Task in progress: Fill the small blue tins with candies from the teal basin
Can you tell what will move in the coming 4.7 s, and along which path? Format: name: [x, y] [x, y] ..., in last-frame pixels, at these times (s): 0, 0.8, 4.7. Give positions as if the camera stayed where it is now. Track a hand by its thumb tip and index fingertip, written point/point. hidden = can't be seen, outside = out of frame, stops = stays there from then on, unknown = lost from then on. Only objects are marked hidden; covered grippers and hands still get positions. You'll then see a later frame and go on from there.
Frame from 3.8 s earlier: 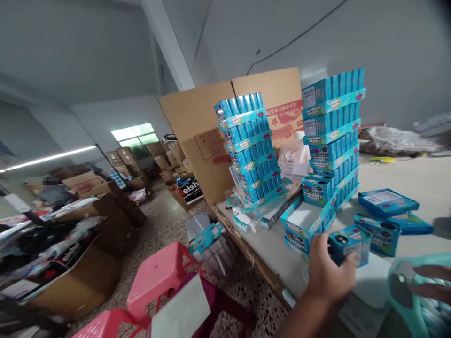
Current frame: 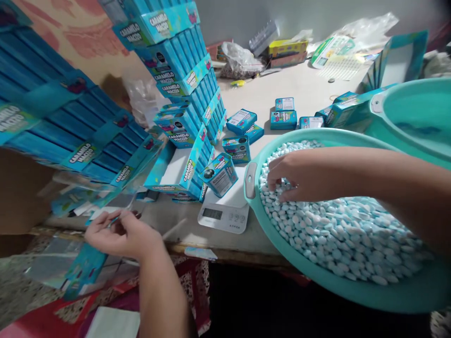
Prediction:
small blue candy tin: [221, 175] [221, 175] [274, 134]
left hand: [131, 213]/[104, 218] [219, 205]/[194, 191] [272, 169]/[312, 169]

